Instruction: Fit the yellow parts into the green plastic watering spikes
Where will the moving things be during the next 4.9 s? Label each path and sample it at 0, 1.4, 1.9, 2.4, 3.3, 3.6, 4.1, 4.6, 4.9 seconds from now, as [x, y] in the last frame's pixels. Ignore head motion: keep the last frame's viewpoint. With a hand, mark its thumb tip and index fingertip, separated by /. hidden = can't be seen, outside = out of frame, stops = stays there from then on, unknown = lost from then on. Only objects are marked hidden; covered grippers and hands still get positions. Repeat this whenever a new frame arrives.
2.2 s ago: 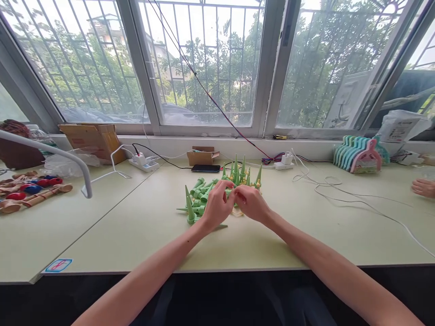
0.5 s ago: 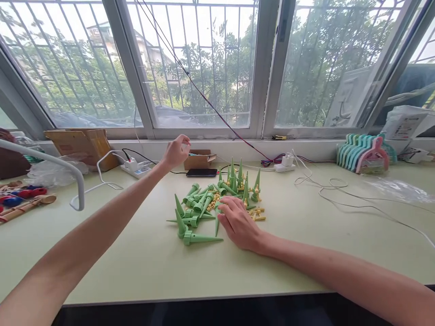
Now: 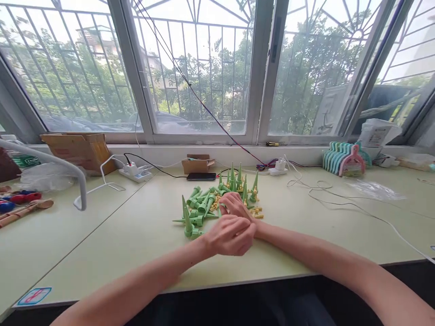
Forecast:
left hand: [249, 232]/[255, 232] [230, 206]/[232, 203] [237, 215]/[236, 213] [236, 204]/[235, 202] [241, 205]/[242, 206] [240, 207]/[240, 209] [235, 206]/[234, 209] stops

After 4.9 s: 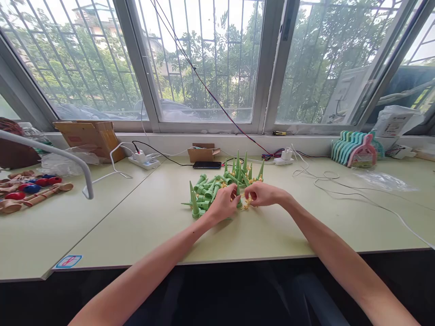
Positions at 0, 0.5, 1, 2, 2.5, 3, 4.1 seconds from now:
green plastic watering spike: [238, 193] [238, 193] [236, 191] [227, 184] [228, 185] [229, 186] [232, 185]
small yellow plastic valve: hidden hidden [242, 195] [235, 189] stops
left hand: [240, 196]/[239, 197] [241, 196]/[240, 198] [239, 192]/[236, 194] [232, 183]/[229, 185] [233, 184]/[229, 187] [235, 186]/[231, 189] [237, 191]/[234, 189]
right hand: [254, 203]/[250, 203] [250, 201]/[252, 202] [246, 197]/[249, 200] [238, 192]/[241, 194] [238, 191]/[241, 194] [237, 191]/[242, 194] [239, 186]/[245, 193]

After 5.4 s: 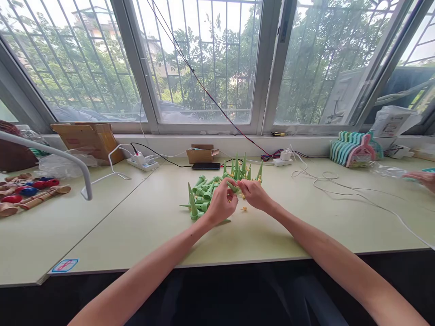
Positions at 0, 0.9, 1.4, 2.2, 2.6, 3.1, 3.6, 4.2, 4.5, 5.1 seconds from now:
left hand: [235, 196]/[236, 188] [235, 182]/[233, 183] [237, 187]/[234, 182] [238, 188]/[234, 183] stops

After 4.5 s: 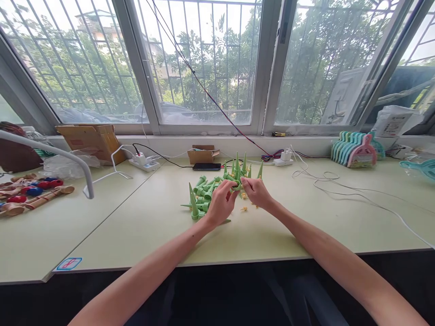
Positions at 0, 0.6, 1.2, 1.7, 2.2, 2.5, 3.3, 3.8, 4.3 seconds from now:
left hand: [239, 191]/[239, 189] [238, 191]/[239, 188] [239, 191]/[237, 183] [240, 192]/[238, 184] [227, 178]/[233, 183] [231, 179]/[232, 184] [240, 190]/[236, 185] [240, 190]/[237, 189] [227, 179]/[231, 181]

